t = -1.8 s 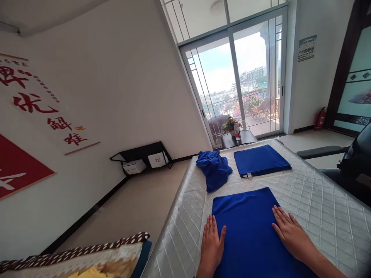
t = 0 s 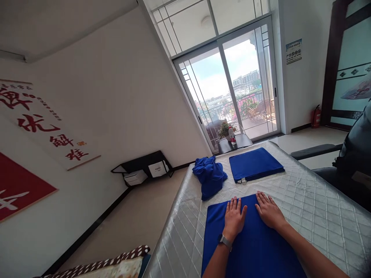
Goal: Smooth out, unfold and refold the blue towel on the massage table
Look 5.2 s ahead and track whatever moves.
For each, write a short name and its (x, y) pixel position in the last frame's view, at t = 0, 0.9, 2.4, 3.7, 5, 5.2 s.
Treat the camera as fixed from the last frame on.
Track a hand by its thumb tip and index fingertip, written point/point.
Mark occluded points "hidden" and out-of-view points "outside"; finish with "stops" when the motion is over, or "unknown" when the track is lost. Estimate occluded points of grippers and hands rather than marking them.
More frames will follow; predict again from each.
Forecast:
left hand: (245, 210)/(241, 199) (216, 213)/(210, 205) (205, 210)/(208, 207) (266, 209)/(261, 197) (219, 214)/(212, 206) (219, 214)/(212, 206)

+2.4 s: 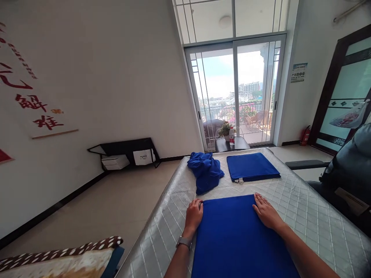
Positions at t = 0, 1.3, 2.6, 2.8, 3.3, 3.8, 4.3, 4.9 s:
left hand: (201, 203)/(204, 201) (265, 209)/(259, 198) (216, 209)/(208, 200) (215, 209)/(208, 201) (216, 210)/(208, 201) (220, 211)/(212, 200) (265, 216)/(257, 203) (215, 215)/(206, 204)
right hand: (253, 205)/(253, 195) (257, 209)/(254, 197) (254, 206)/(254, 196) (254, 207)/(253, 196) (254, 212)/(256, 201) stops

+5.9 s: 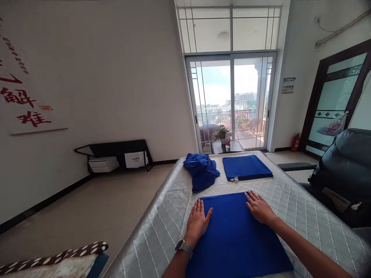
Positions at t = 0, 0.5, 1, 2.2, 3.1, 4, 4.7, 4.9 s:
left hand: (212, 209)/(202, 201) (207, 207)/(199, 200) (206, 204)/(200, 198) (240, 196)/(234, 190) (212, 200)/(204, 195) (212, 200)/(203, 195) (252, 209)/(245, 197) (260, 209)/(251, 198)
right hand: (247, 204)/(245, 194) (252, 191)/(250, 191) (254, 188)/(250, 187) (249, 198)/(248, 190) (249, 198)/(249, 190) (250, 205)/(251, 195) (252, 207)/(252, 197) (252, 208)/(251, 197)

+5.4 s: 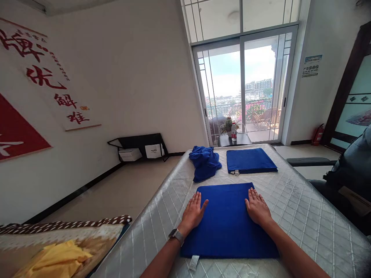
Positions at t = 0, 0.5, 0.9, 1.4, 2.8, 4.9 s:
left hand: (208, 203)/(201, 194) (206, 203)/(199, 194) (205, 203)/(198, 194) (259, 224)/(255, 206) (207, 232)/(200, 214) (245, 267)/(247, 239)
right hand: (246, 201)/(249, 191) (247, 203)/(250, 193) (247, 219)/(250, 205) (252, 222)/(250, 207) (253, 242)/(255, 223) unknown

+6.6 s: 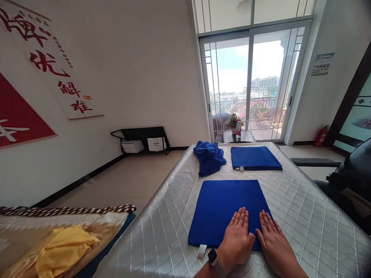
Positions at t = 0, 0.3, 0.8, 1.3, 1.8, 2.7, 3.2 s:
left hand: (254, 233)/(249, 213) (221, 232)/(217, 212) (208, 228)/(203, 210) (260, 214)/(255, 198) (218, 210)/(217, 197) (212, 207)/(209, 195) (251, 202)/(251, 191)
right hand: (258, 232)/(258, 216) (259, 233)/(258, 217) (258, 222)/(259, 209) (259, 212)/(256, 199) (255, 209)/(256, 197) (251, 199)/(254, 189) (254, 201)/(254, 190)

